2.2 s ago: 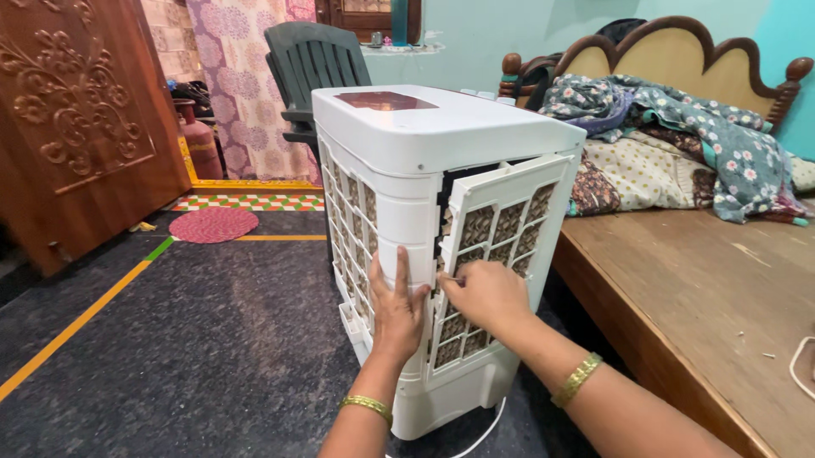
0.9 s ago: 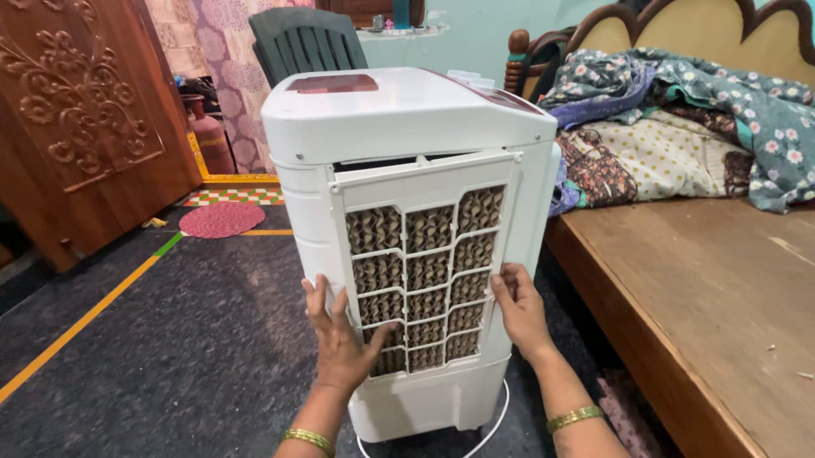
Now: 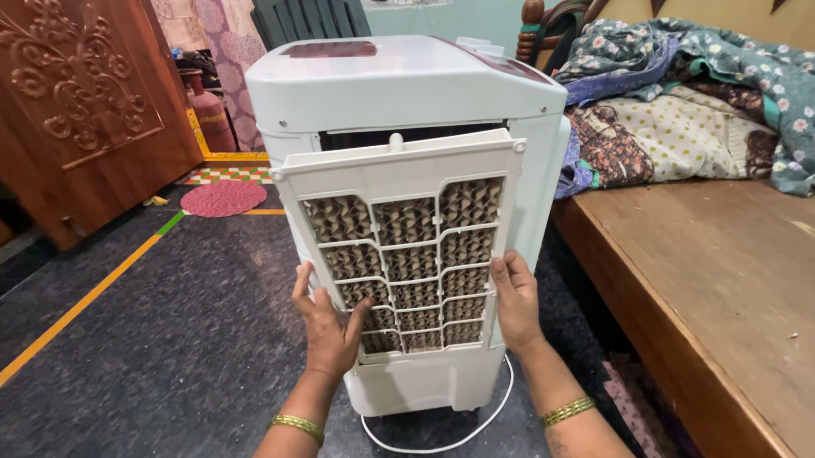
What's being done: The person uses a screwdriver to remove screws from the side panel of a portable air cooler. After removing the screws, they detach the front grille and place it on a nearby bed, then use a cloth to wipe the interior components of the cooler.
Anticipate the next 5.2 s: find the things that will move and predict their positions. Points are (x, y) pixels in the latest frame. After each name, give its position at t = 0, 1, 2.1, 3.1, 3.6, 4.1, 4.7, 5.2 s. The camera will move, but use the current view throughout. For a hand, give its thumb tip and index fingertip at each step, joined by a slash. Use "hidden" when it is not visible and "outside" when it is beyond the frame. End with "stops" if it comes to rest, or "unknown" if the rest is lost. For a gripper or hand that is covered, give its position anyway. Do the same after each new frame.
white grille panel with honeycomb pad: (405, 261) (456, 233) (567, 284) (523, 289) (561, 290) (571, 334) (581, 354) (618, 363)
left hand: (366, 302)/(331, 279) (363, 287)/(351, 278) (530, 398)/(524, 390) (400, 362)/(396, 356) (427, 380)/(432, 346) (491, 399)/(505, 359) (538, 406)/(559, 357) (647, 444)/(666, 380)
right hand: (493, 260)/(488, 264) (506, 286)/(515, 283) (621, 248)/(577, 271) (492, 275)/(550, 249) (574, 295)/(575, 278) (603, 356)/(598, 343) (627, 367)/(633, 377) (724, 346)/(714, 351)

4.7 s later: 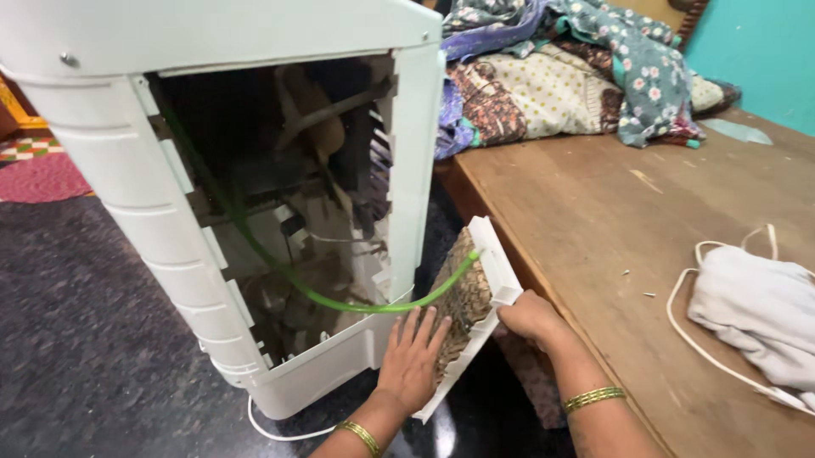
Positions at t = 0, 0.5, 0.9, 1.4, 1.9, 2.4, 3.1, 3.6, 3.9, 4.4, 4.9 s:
white grille panel with honeycomb pad: (465, 312) (488, 316) (489, 302) stops
light grey cloth: (758, 312) (758, 312) (758, 312) (758, 312) (722, 288) (545, 207) (291, 103) (283, 250) (272, 74) (272, 82) (437, 166)
small red-handled screwdriver: hidden (579, 280) (645, 295) stops
left hand: (429, 366)/(446, 318) (518, 382)/(533, 324) (639, 320)/(627, 274) (683, 330)/(651, 278) (691, 336)/(676, 276) (627, 210)/(574, 158) (84, 17)/outside (107, 41)/(121, 4) (127, 43)/(111, 1) (216, 103)/outside (211, 113)/outside
right hand: (505, 316)/(511, 323) (577, 286)/(571, 292) (652, 272)/(648, 262) (691, 273)/(697, 242) (813, 271)/outside (689, 249)/(704, 196) (239, 167)/(243, 7) (245, 273)/(212, 241) (277, 135)/(223, 63) (287, 132)/(221, 63) (435, 180)/(435, 113)

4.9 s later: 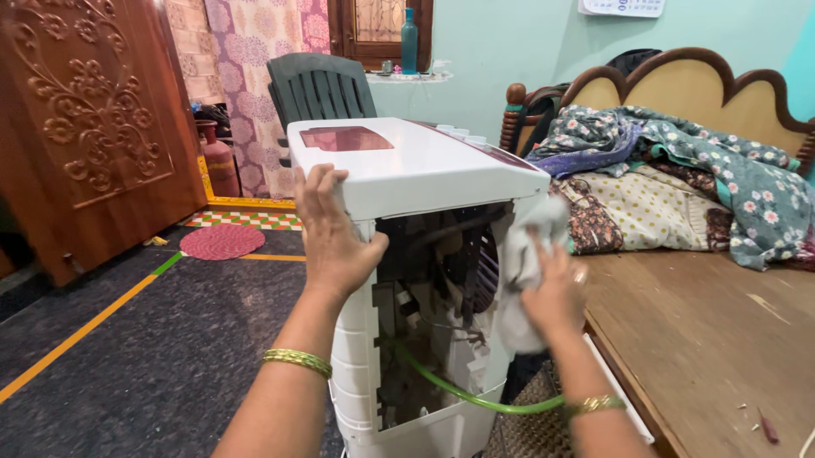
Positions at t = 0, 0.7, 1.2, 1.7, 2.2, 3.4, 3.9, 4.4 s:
light grey cloth: (530, 267) (512, 301) (517, 314) (434, 361) (456, 356) (452, 409) (447, 422) (434, 408)
left hand: (379, 233)/(341, 171) (375, 231)/(338, 173) (376, 234)/(340, 173) (413, 333)/(414, 290) (442, 335)/(427, 308) (434, 365)/(427, 351) (459, 376)/(454, 371) (504, 343)/(499, 318)
right hand: (529, 286)/(534, 232) (505, 325)/(507, 276) (515, 328)/(526, 285) (436, 383)/(442, 325) (447, 345)/(468, 313) (492, 358)/(530, 315) (486, 365)/(530, 322) (492, 364)/(524, 321)

